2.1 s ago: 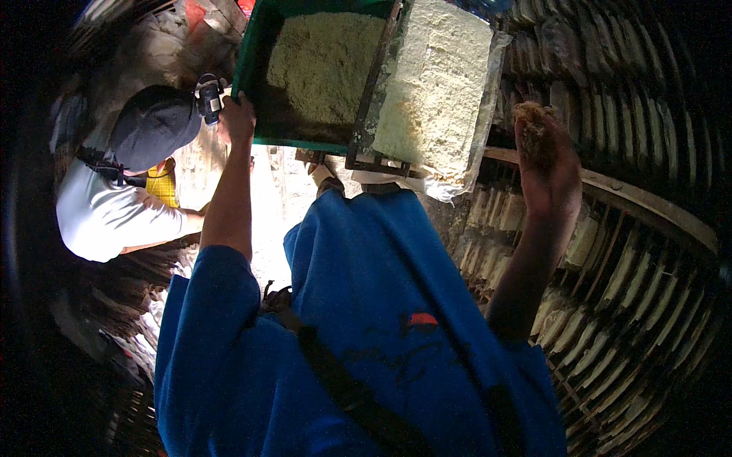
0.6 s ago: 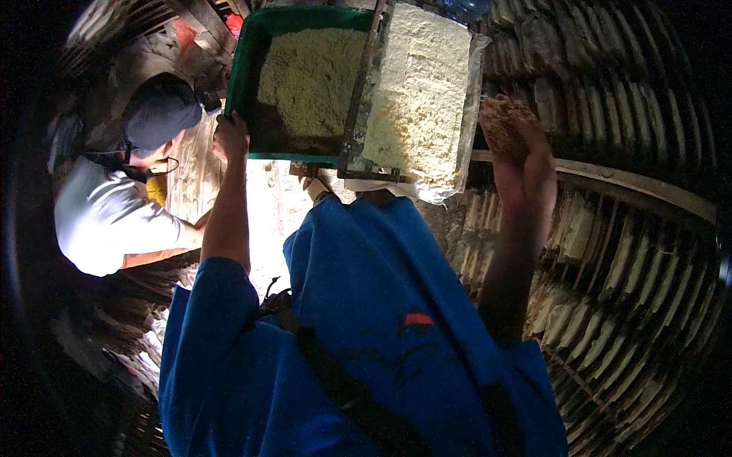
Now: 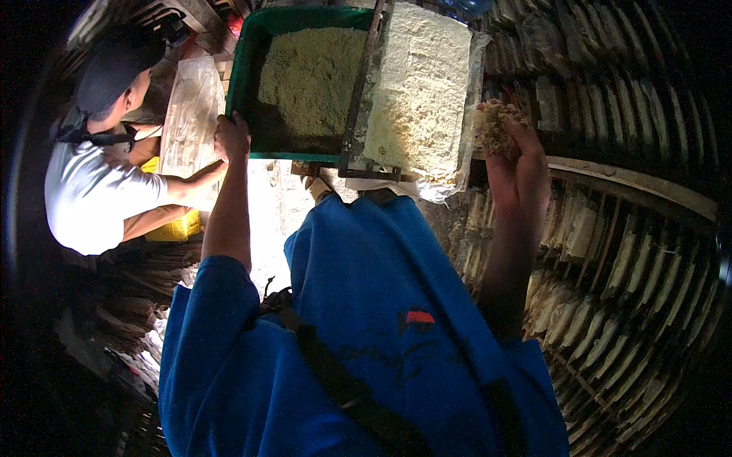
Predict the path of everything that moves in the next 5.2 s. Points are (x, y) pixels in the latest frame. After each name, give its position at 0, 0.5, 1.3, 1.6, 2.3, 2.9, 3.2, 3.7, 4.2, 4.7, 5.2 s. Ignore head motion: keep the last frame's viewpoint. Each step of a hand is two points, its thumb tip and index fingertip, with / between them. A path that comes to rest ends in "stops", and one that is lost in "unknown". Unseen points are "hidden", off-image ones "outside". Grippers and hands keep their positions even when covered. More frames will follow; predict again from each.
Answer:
handful of pale yellow crumbly pulp: (496, 126) (493, 126) (482, 111) (480, 110) (510, 164) (509, 172) (511, 175) (519, 138) (523, 100) (520, 78) (535, 100)
right hand: (509, 122)/(520, 99) (507, 117)/(500, 103) (489, 104)/(490, 85) (486, 102)/(490, 80) (525, 154)/(518, 139) (518, 167)/(517, 153) (521, 172)/(520, 159) (529, 126)/(523, 115) (529, 85)/(528, 78) (534, 66)/(524, 61) (549, 91)/(543, 79)

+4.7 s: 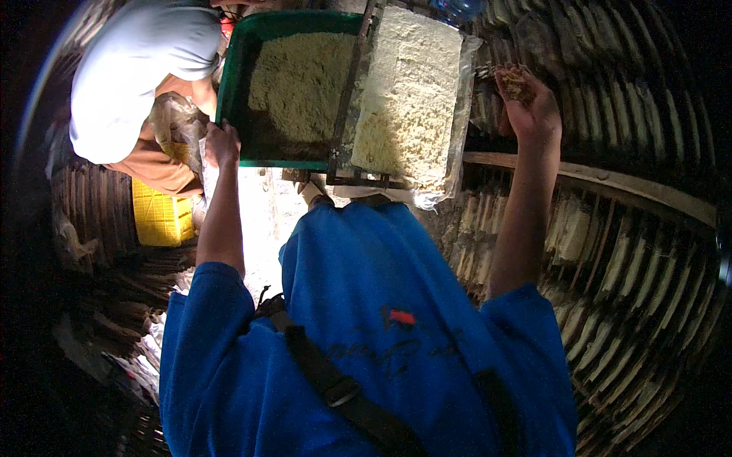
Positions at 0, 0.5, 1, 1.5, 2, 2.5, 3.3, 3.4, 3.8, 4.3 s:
handful of pale yellow crumbly pulp: (514, 85) (528, 108) (500, 135) (508, 138) (485, 164) (517, 94) (517, 69) (530, 54) (519, 39) (511, 37)
right hand: (528, 73)/(518, 67) (543, 99)/(537, 86) (517, 121)/(505, 110) (522, 133)/(512, 120) (499, 158)/(489, 147) (535, 93)/(520, 77) (529, 70)/(517, 56) (536, 50)/(524, 40) (527, 30)/(519, 25) (522, 28)/(513, 20)

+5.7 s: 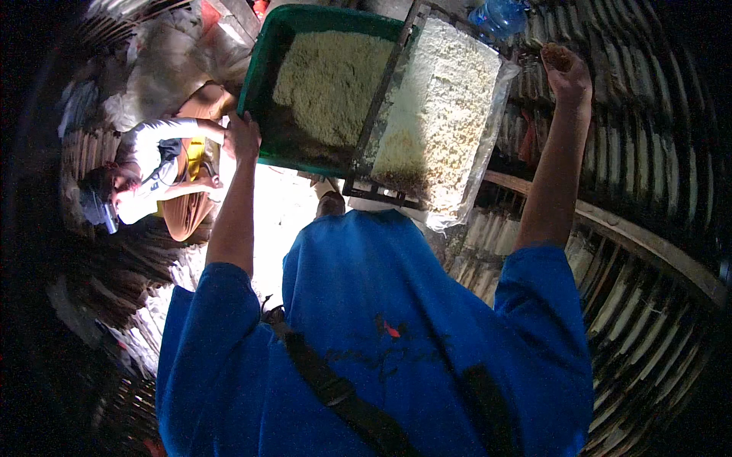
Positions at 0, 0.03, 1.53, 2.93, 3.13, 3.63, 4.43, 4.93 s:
handful of pale yellow crumbly pulp: (557, 58) (554, 58) (529, 122) (541, 33) (554, 48) (557, 40) hidden hidden
right hand: (561, 50)/(557, 44) (563, 52)/(559, 46) (547, 113)/(529, 104) (547, 20)/(538, 14) (565, 35)/(554, 30) (575, 34)/(559, 24) (494, 92)/(507, 76) (301, 134)/(305, 92)

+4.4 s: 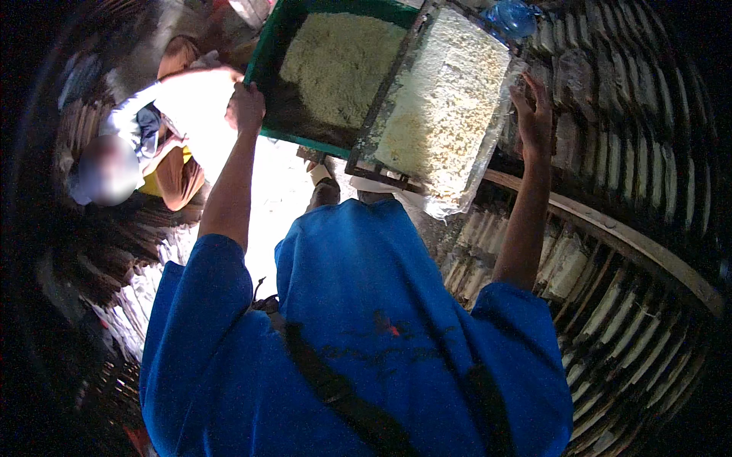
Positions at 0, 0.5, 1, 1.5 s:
right hand: (511, 87)/(524, 73) (308, 107)/(318, 65) (315, 91)/(326, 77) (309, 74)/(311, 71)

